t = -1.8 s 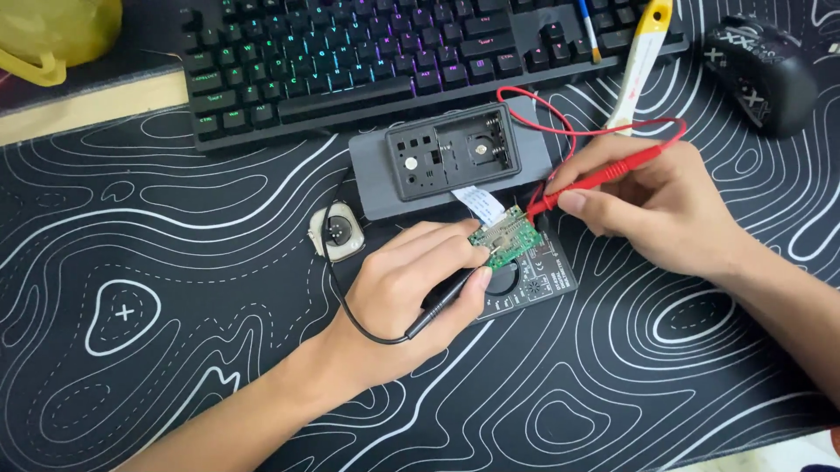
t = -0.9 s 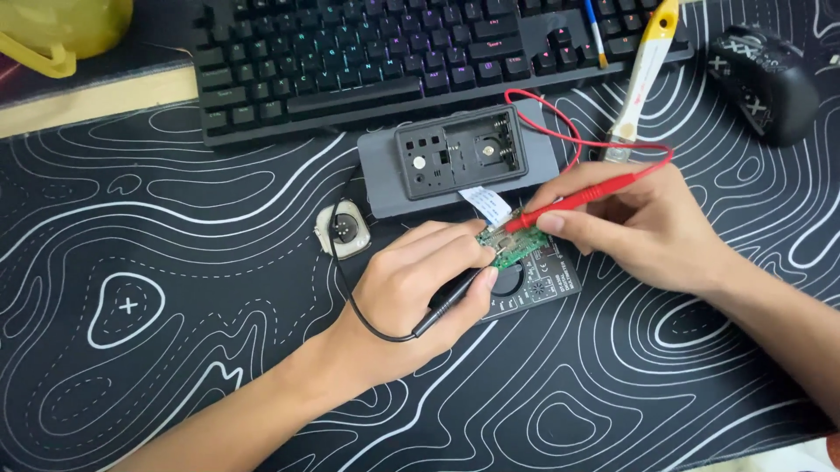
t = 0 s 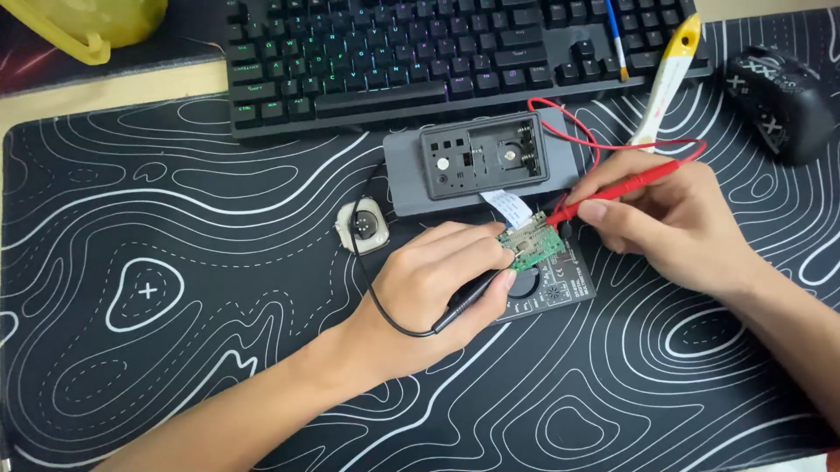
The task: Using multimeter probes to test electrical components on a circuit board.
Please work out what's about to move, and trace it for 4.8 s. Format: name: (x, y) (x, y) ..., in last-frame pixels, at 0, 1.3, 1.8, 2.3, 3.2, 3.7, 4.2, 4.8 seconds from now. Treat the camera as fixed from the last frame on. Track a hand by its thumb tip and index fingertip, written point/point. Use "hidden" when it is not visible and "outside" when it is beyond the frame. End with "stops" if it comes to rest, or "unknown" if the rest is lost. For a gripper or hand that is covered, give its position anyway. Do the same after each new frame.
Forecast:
red multimeter probe: (612, 191) (609, 198) (612, 197) (613, 194) (605, 190) (606, 193) (588, 219) (586, 218)
left hand: (510, 275)/(504, 273) (513, 275)/(510, 267) stops
right hand: (584, 208)/(570, 203) (580, 212)/(565, 210) (580, 212)/(571, 210) (582, 208)/(575, 209) (568, 202)/(566, 206) (567, 203)/(566, 207) (554, 236)/(542, 217) (552, 238)/(538, 217)

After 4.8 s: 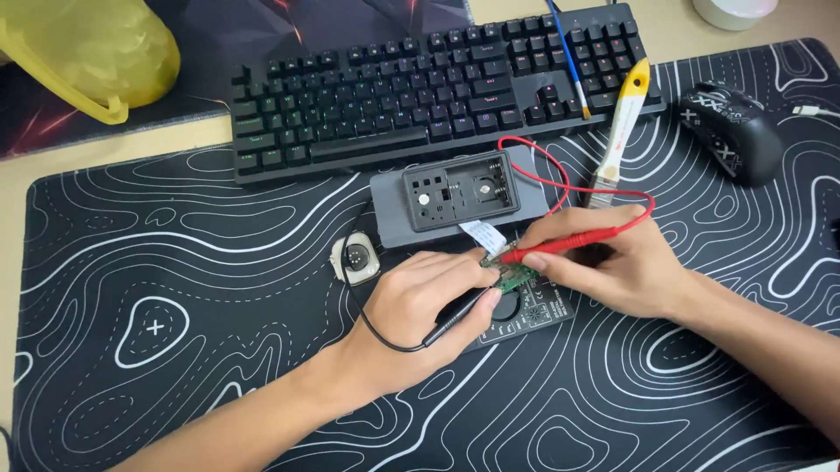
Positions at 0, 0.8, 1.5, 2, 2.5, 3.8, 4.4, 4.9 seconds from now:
red multimeter probe: (559, 244) (561, 238) (572, 221) (582, 219) (575, 236) (577, 228) (574, 224) (581, 222)
right hand: (529, 263)/(516, 244) (536, 256)/(522, 241) (544, 236)/(535, 237) (551, 232)/(544, 231) (547, 248)/(537, 237) (546, 242)/(541, 239) stops

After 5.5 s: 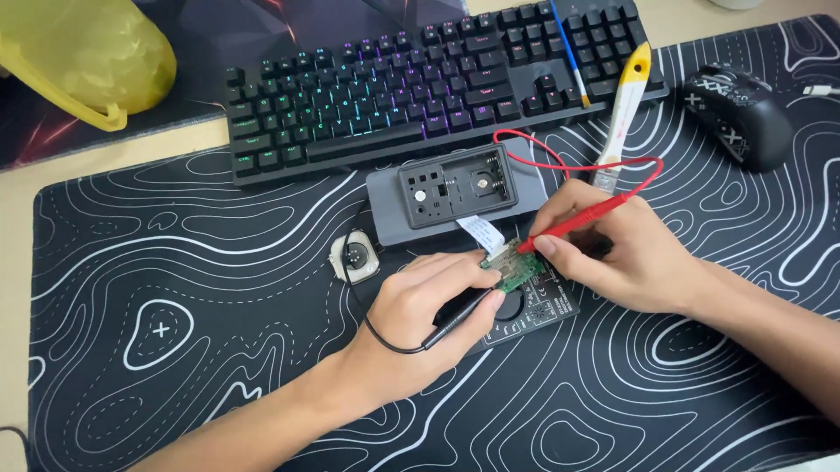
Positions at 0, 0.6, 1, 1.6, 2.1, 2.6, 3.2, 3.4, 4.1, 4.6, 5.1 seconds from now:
red multimeter probe: (572, 223) (547, 299) (554, 271) (562, 249) (575, 245) (575, 247) (585, 242) (585, 242) (577, 249) stops
black multimeter probe: (457, 319) (448, 317) (444, 319) (443, 315) (444, 317) (448, 311) (443, 312) (443, 313) (444, 311) (440, 313) (437, 313)
small green circuit board with ribbon cable: (512, 265) (500, 255) (494, 262) (497, 263) stops
left hand: (496, 300)/(495, 287) (489, 295)/(484, 283) (484, 296)/(477, 288) (482, 293)/(476, 287) (483, 291)/(475, 291) (485, 288)/(482, 279) (481, 287)/(475, 284) (480, 287)/(474, 284) (483, 289)/(483, 277) (482, 289)/(482, 277) (480, 292)/(479, 282)
right hand: (541, 241)/(533, 239) (513, 298)/(510, 278) (525, 276)/(518, 260) (531, 265)/(521, 250) (542, 259)/(534, 249) (538, 262)/(525, 250) (549, 254)/(532, 239) (550, 254)/(532, 239) (545, 259)/(526, 246) stops

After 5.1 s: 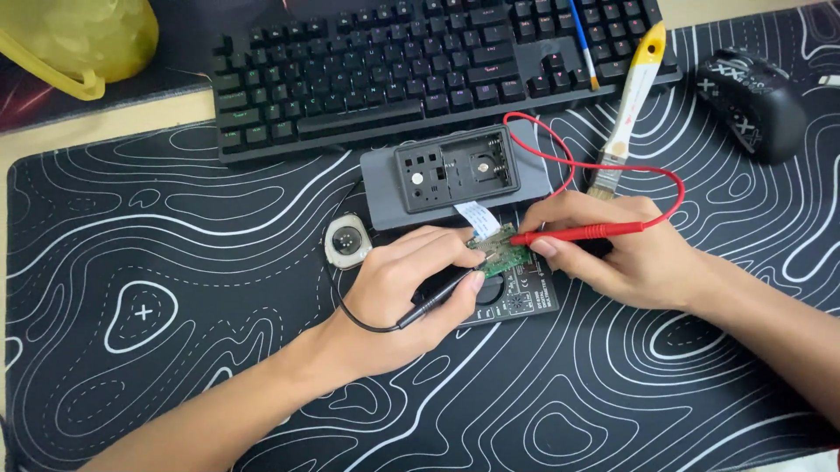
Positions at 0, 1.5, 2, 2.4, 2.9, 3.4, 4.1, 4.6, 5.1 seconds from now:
red multimeter probe: (576, 233) (570, 292) (576, 266) (582, 244) (580, 228) stops
right hand: (540, 245)/(523, 232) (517, 333)/(514, 275) (537, 276)/(519, 246) (539, 249)/(530, 235) (534, 242)/(527, 228) stops

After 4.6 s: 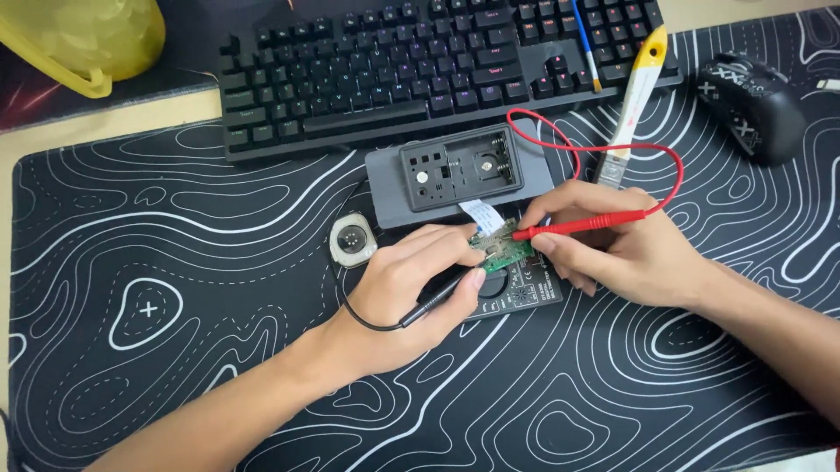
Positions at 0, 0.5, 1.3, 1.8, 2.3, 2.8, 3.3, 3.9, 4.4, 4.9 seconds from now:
right hand: (539, 243)/(523, 232) (541, 241)/(525, 232) (541, 238)/(527, 231) (535, 244)/(519, 226) (534, 237)/(539, 217) (538, 237)/(527, 224) (541, 231)/(531, 222) (545, 232)/(533, 217) (550, 226)/(539, 215) (551, 233)/(542, 221)

